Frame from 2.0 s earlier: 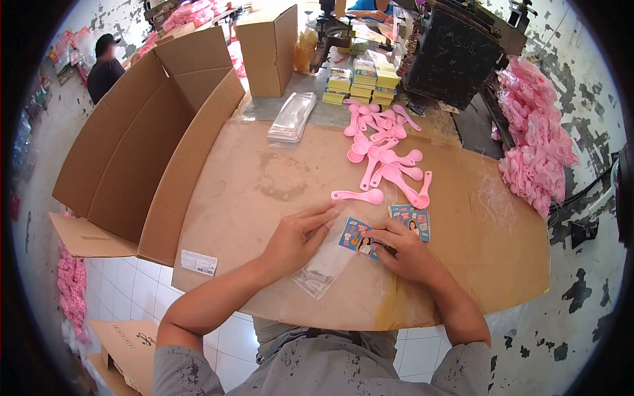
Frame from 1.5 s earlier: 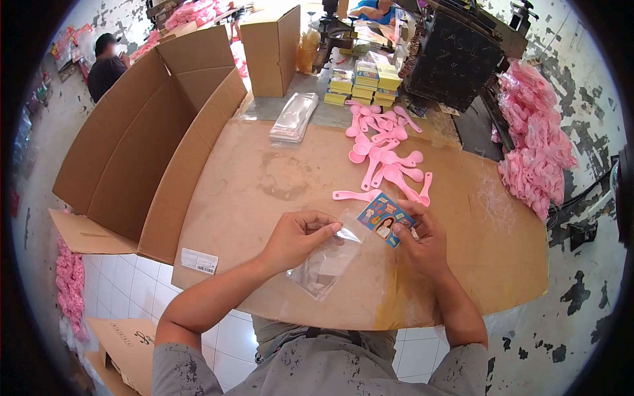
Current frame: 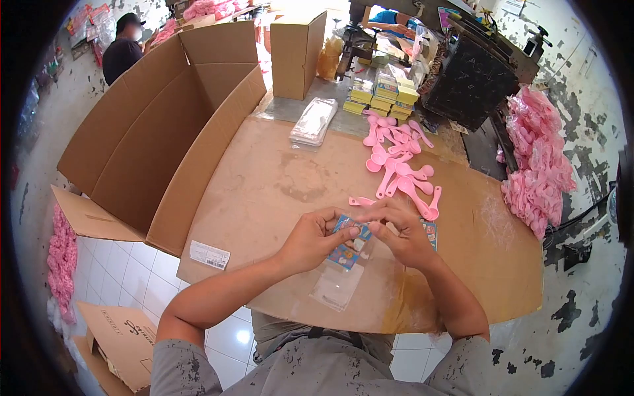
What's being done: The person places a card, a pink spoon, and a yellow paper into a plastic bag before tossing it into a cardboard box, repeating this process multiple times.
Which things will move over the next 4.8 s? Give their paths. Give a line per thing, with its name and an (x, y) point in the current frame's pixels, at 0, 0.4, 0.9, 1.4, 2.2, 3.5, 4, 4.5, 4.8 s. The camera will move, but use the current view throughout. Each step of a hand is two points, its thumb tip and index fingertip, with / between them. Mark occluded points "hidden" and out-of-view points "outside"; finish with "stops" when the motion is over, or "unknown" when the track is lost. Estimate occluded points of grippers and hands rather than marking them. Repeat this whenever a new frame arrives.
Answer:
blue picture card with yellow back: (348, 244) (344, 240) (348, 250) (347, 253) (374, 244) (351, 255) (354, 255) (358, 250) (361, 252)
clear plastic bag: (347, 247) (347, 236) (344, 256) (343, 258) (370, 242) (354, 246) (356, 250) (358, 248) (361, 250)
pink plastic spoon: (365, 202) (359, 203) (379, 202) (376, 204) (373, 244) (356, 238) hidden hidden hidden
left hand: (356, 233)/(359, 223) (354, 226)/(356, 212) (358, 240)/(361, 223) (359, 239)/(364, 226) (361, 249)/(370, 212) (353, 232)/(363, 205) (352, 224)/(360, 204) (354, 227)/(362, 214) (353, 230)/(360, 222)
right hand: (371, 228)/(362, 219) (372, 212)/(359, 199) (391, 191)/(394, 162) (389, 197)/(394, 170) (394, 229)/(389, 223) (467, 219)/(468, 222) (510, 218)/(513, 205) (376, 240)/(373, 221) (383, 233)/(379, 225)

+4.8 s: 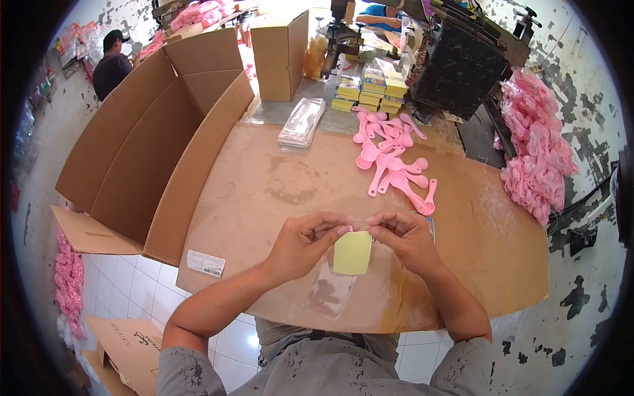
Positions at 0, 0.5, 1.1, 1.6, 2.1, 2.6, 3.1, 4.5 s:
blue picture card with yellow back: (352, 252) (356, 256) (353, 245) (243, 133) hidden hidden hidden hidden
clear plastic bag: (352, 250) (356, 254) (353, 243) (249, 131) hidden hidden hidden hidden
pink plastic spoon: hidden hidden (349, 220) (272, 126) hidden hidden hidden hidden
blue picture card with yellow back: (429, 227) (429, 227) (429, 227) (429, 227) (420, 228) (382, 247) (372, 255) (347, 269)
clear plastic bag: (333, 283) (333, 283) (333, 283) (333, 283) (340, 270) (335, 266) (333, 257) (340, 267)
left hand: (342, 231)/(349, 222) (344, 236)/(354, 229) (340, 226)/(348, 211) (268, 174)/(272, 160) (340, 249)/(338, 235) (343, 242)/(348, 220) (334, 219)/(328, 199) (353, 245)/(357, 232)
right hand: (373, 232)/(369, 224) (379, 236)/(373, 231) (370, 244)/(365, 229) (412, 216)/(410, 205) (421, 222)/(424, 210) (384, 256)/(380, 245) (380, 258)/(372, 245) (418, 197)/(417, 186)

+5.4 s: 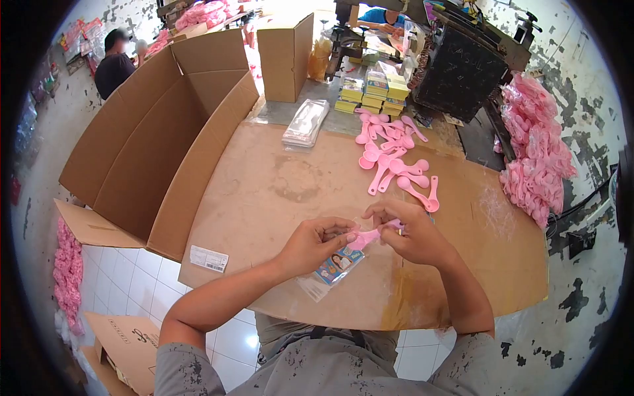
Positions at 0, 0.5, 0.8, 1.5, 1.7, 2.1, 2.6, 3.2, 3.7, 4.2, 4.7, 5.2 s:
blue picture card with yellow back: (339, 264) (331, 275) (338, 272) (354, 264) (351, 269) (348, 278) (343, 277) (349, 264) (349, 255) (359, 252) (362, 254) (359, 248)
clear plastic bag: (335, 265) (334, 268) (355, 250) (353, 260) (351, 265) (349, 272) (348, 265) (349, 259) (350, 253) (360, 252) (363, 254) (360, 249)
pink plastic spoon: (373, 235) (336, 263) (358, 251) (346, 290) (341, 293) (330, 299) (321, 292) (340, 288) (342, 276) (352, 276) (356, 279) (355, 274)
left hand: (350, 239)/(356, 230) (352, 245)/(361, 238) (351, 253)/(363, 225) (352, 237)/(358, 214) (351, 244)/(355, 217) (355, 252)/(363, 224) (353, 256)/(362, 229) (348, 235)/(355, 213) (348, 229)/(352, 213) (348, 235)/(356, 228) (349, 241)/(358, 231) (346, 235)/(355, 224)
right hand: (384, 231)/(370, 219) (370, 244)/(354, 229) (380, 233)/(378, 223) (371, 217)/(371, 206) (365, 223)/(365, 211) (378, 233)/(379, 224) (389, 216)/(392, 207) (513, 218)/(510, 198) (367, 246)/(363, 227) (376, 235)/(370, 229) (382, 237)/(374, 232) (373, 245)/(369, 229)

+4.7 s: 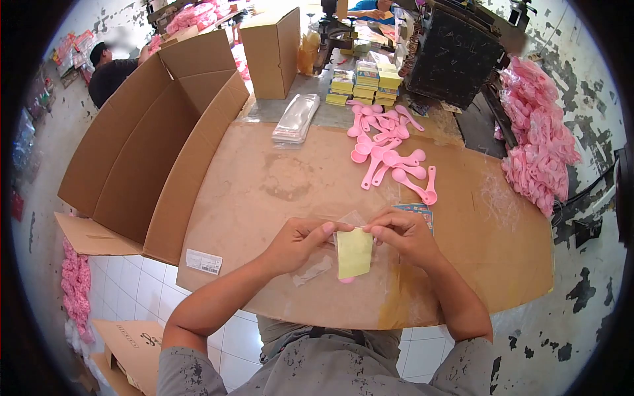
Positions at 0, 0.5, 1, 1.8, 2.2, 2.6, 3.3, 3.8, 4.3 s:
blue picture card with yellow back: (354, 252) (351, 246) (235, 135) hidden hidden hidden hidden hidden hidden
clear plastic bag: (354, 252) (351, 247) (244, 133) hidden hidden hidden hidden hidden hidden
pink plastic spoon: (347, 279) (346, 274) (273, 129) hidden hidden hidden hidden hidden hidden
blue picture card with yellow back: (417, 216) (417, 216) (417, 216) (392, 226) (383, 213) (363, 246) (336, 262) stops
clear plastic bag: (317, 265) (317, 265) (317, 265) (327, 246) (325, 251) (324, 264) (334, 264) (340, 253) (332, 265)
pink plastic spoon: (431, 186) (431, 186) (431, 186) (431, 186) (431, 186) (431, 186) (431, 176) (402, 210) (354, 217)
left hand: (338, 240)/(348, 229) (336, 234)/(345, 222) (245, 168)/(249, 152) (338, 231)/(335, 205) (340, 232)/(333, 203) (347, 246)/(347, 216) (348, 249)/(354, 226) (348, 247)/(354, 224) (346, 245)/(356, 229)
right hand: (374, 234)/(366, 229) (365, 242)/(360, 226) (408, 216)/(406, 203) (401, 224)/(404, 213) (396, 223)/(392, 205) (376, 238)/(370, 223) (433, 187)/(433, 178) (407, 202)/(407, 184) (366, 205)/(375, 177)

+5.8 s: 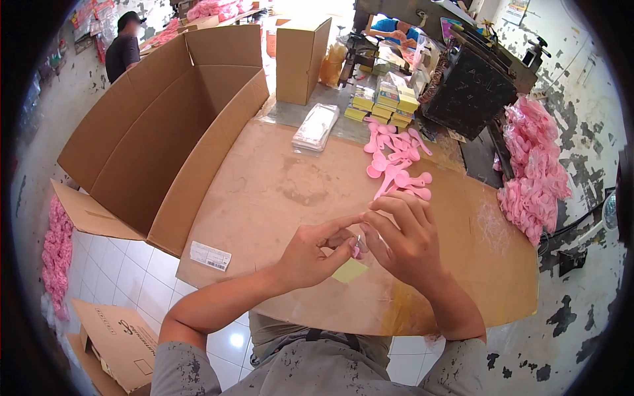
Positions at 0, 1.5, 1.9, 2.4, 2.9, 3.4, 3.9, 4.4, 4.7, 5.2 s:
blue picture card with yellow back: (349, 269) (347, 263) (352, 263) (361, 257) (365, 258) (366, 258) (364, 261) (356, 248) hidden hidden
clear plastic bag: (353, 257) (348, 258) (352, 258) (361, 254) (365, 256) (366, 256) (364, 261) (357, 245) (175, 92) hidden
pink plastic spoon: (357, 248) (357, 239) (359, 240) (366, 234) (371, 232) (371, 263) (371, 291) (362, 274) (174, 92) hidden
left hand: (350, 243)/(364, 216) (349, 234)/(353, 207) (352, 233)/(352, 204) (354, 232)/(353, 205) (355, 236)/(362, 229) (353, 238)/(361, 233) (358, 241)/(362, 232) (343, 230)/(346, 215) (162, 136)/(157, 118) (313, 145)/(320, 128)
right hand: (370, 228)/(372, 217) (508, 230)/(509, 218) (447, 234)/(448, 218) (377, 244)/(372, 231) (383, 239)/(378, 234) (385, 241)/(381, 237) (384, 240)/(381, 232) (376, 244)/(376, 224) (413, 265)/(412, 255) (462, 239)/(464, 235)

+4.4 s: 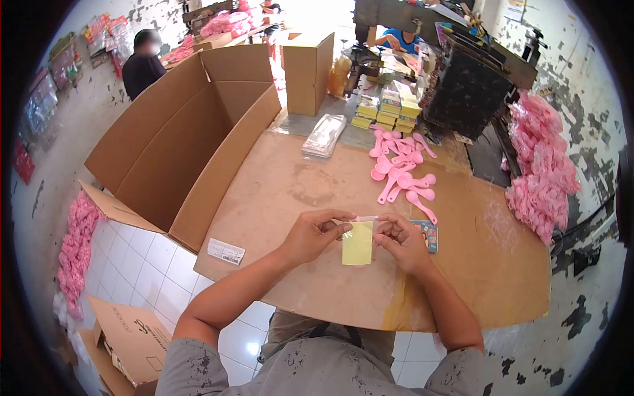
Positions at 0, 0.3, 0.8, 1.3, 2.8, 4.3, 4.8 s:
clear plastic bag: (359, 241) (196, 107) hidden hidden hidden hidden hidden
pink plastic spoon: (359, 263) (191, 109) hidden hidden hidden hidden hidden
small stack of clear plastic bags: (324, 136) (324, 136) (324, 136) (324, 136) (323, 136) (355, 259) (355, 259)
left hand: (344, 225)/(348, 213) (186, 142)/(182, 128) (319, 151)/(325, 136) (320, 155)/(328, 142) (307, 140)/(300, 144) (364, 222)/(365, 206) (396, 230)/(391, 221)
right hand: (377, 240)/(377, 221) (411, 259)/(409, 248) (465, 236)/(467, 233) (462, 235)/(463, 230) (463, 233)/(464, 231) (463, 238)/(465, 234) (459, 238)/(462, 233)

